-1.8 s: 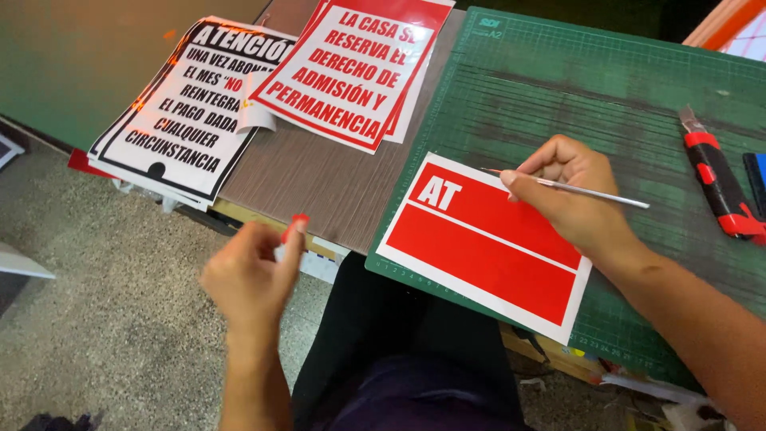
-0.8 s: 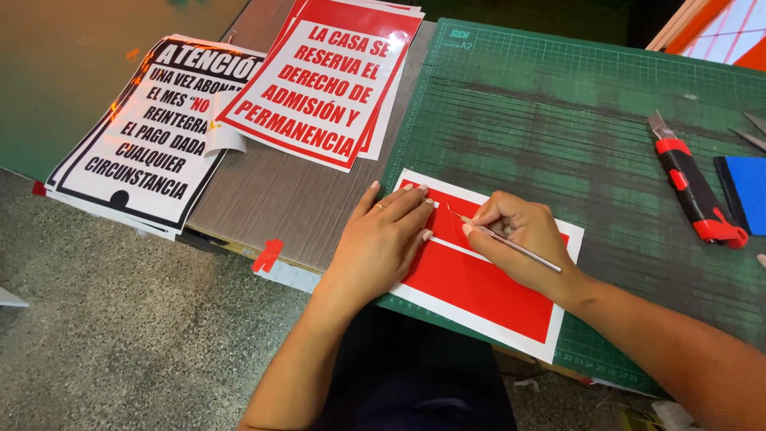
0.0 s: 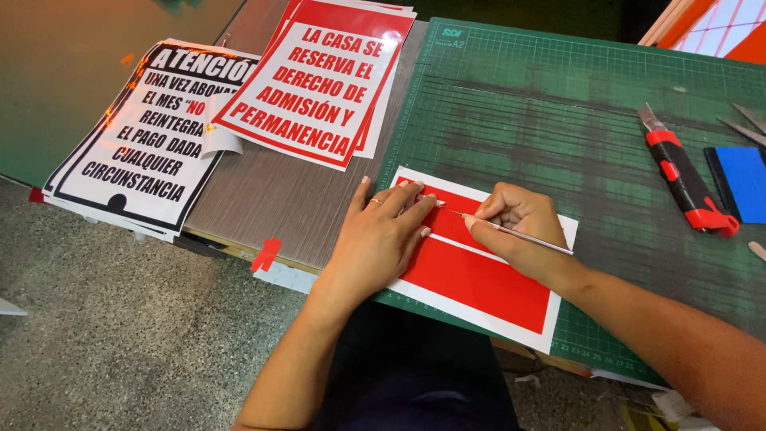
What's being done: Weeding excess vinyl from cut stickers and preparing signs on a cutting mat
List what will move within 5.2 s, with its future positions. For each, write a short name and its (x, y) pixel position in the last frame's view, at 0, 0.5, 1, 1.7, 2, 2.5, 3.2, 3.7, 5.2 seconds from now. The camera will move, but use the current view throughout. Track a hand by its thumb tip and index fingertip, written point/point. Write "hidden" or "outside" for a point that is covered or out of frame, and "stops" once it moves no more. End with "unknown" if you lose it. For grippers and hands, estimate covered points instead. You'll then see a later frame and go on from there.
metal weeding pick: (515, 233) (507, 256) (526, 226) (520, 231) (519, 228) (522, 226) (555, 197) (518, 254) (563, 214)
red vinyl letter E scrap: (443, 212) (447, 217) (437, 220) (424, 242) (377, 226) (270, 250) hidden hidden hidden
left hand: (425, 229)/(434, 202) (420, 230)/(438, 207) (419, 233)/(437, 218) (420, 249)/(422, 248) (376, 226)/(373, 224) (256, 251)/(268, 244) (289, 235)/(243, 233) (415, 242)/(433, 224) (420, 245)/(448, 224)
right hand: (472, 224)/(480, 218) (465, 239)/(475, 243) (481, 223)/(489, 217) (480, 227)/(483, 221) (477, 224)/(482, 218) (477, 223)/(484, 217) (511, 180)/(515, 173) (465, 245)/(475, 242) (498, 197)/(512, 195)

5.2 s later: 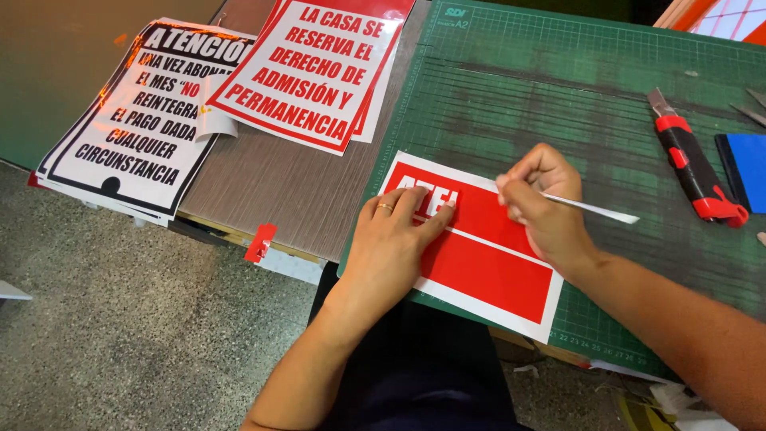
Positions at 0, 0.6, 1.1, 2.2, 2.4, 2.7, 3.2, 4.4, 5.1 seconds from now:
metal weeding pick: (569, 202) (508, 219) (517, 211) (541, 203) (549, 193) (546, 197) (563, 191) (527, 221) (533, 197)
small red vinyl sign with white border: (466, 243) (466, 243) (466, 243) (466, 243) (466, 243) (466, 243) (466, 243) (431, 233) (431, 235)
red vinyl letter N scrap: (461, 208) (466, 208) (473, 206) (416, 210) (287, 222) (267, 236) hidden hidden hidden
left hand: (420, 232)/(448, 212) (421, 232)/(446, 215) (421, 231)/(444, 213) (421, 212)/(414, 214) (285, 225)/(277, 233) (263, 236)/(254, 251) (301, 236)/(274, 240) (464, 276)/(449, 220) (465, 274)/(450, 222)
right hand: (500, 184)/(516, 182) (477, 209)/(469, 203) (483, 209)/(477, 195) (499, 194)/(499, 178) (505, 184)/(513, 166) (505, 185)/(513, 171) (555, 143)/(534, 134) (483, 215)/(499, 218) (477, 197)/(497, 201)

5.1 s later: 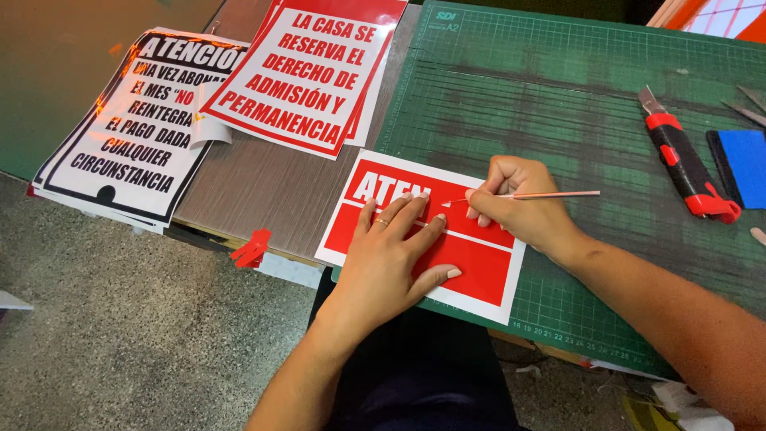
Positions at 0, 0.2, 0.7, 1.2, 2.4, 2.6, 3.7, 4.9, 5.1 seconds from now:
metal weeding pick: (527, 195) (528, 194) (526, 210) (521, 200) (518, 207) (519, 207) (558, 182) (546, 194) (558, 182)
red vinyl letter C scrap: (446, 201) (448, 198) (451, 200) (431, 208) (442, 213) (414, 209) (258, 241) hidden hidden
red vinyl letter I scrap: hidden hidden hidden hidden hidden hidden hidden (457, 208) (465, 195)
left hand: (460, 273)/(444, 221) (460, 273)/(444, 222) (438, 240)/(444, 191) (424, 215)/(431, 206) (437, 213)/(446, 217) (408, 206)/(416, 203) (278, 228)/(225, 207) (458, 273)/(451, 241) (458, 271)/(450, 241)
right hand: (471, 196)/(491, 199) (468, 185)/(492, 192) (467, 211)/(472, 204) (470, 189)/(478, 175) (463, 212)/(468, 209) (464, 211)/(467, 206) (502, 162)/(517, 165) (480, 202)/(497, 204) (495, 176)/(513, 185)

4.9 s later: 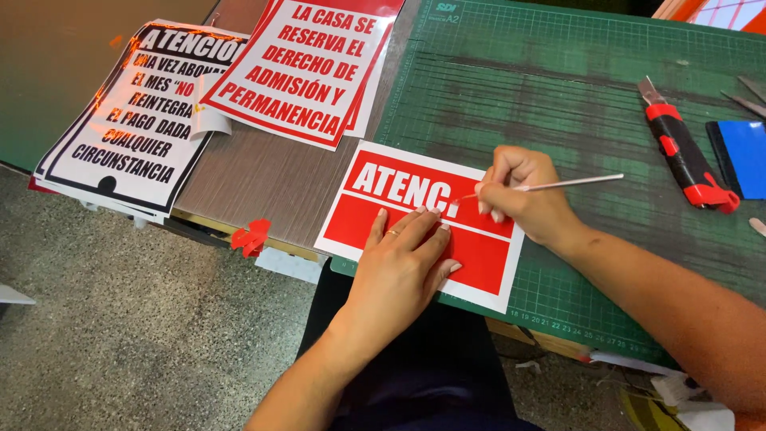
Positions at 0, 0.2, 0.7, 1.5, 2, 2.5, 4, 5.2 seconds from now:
metal weeding pick: (545, 186) (557, 173) (565, 170) (560, 176) (562, 175) (547, 180) (515, 203) (519, 211)
small red vinyl sign with white border: (423, 223) (423, 223) (423, 223) (423, 223) (423, 223) (410, 227) (395, 224) (395, 224)
red vinyl letter I scrap: (456, 200) (463, 186) (466, 181) (261, 231) (259, 229) hidden hidden hidden
left hand: (457, 264)/(449, 233) (456, 262)/(449, 232) (460, 210)/(446, 178) (248, 225)/(252, 242) (265, 234)/(231, 245) (467, 311)/(448, 240) (441, 265)/(430, 223) (443, 263)/(435, 207)
right hand: (479, 193)/(496, 196) (494, 168)/(512, 177) (506, 158)/(524, 167) (493, 170)/(514, 178) (496, 166)/(515, 173) (482, 174)/(504, 179) (465, 207)/(473, 205) (461, 214)/(475, 207)

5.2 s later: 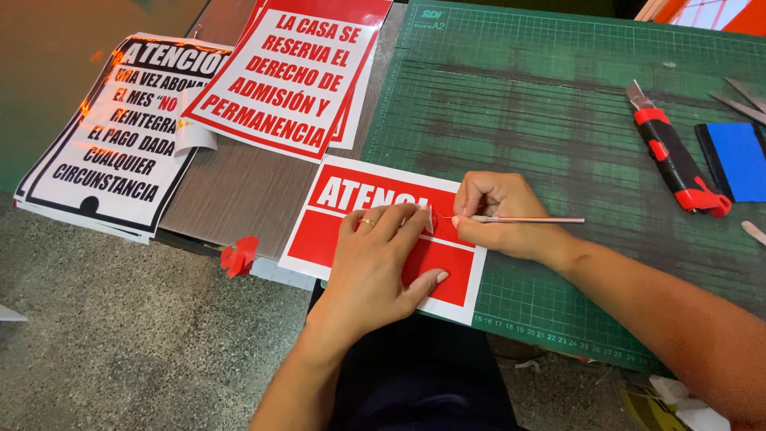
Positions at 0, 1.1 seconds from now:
left hand: (437, 275)/(427, 218) (442, 270)/(445, 225)

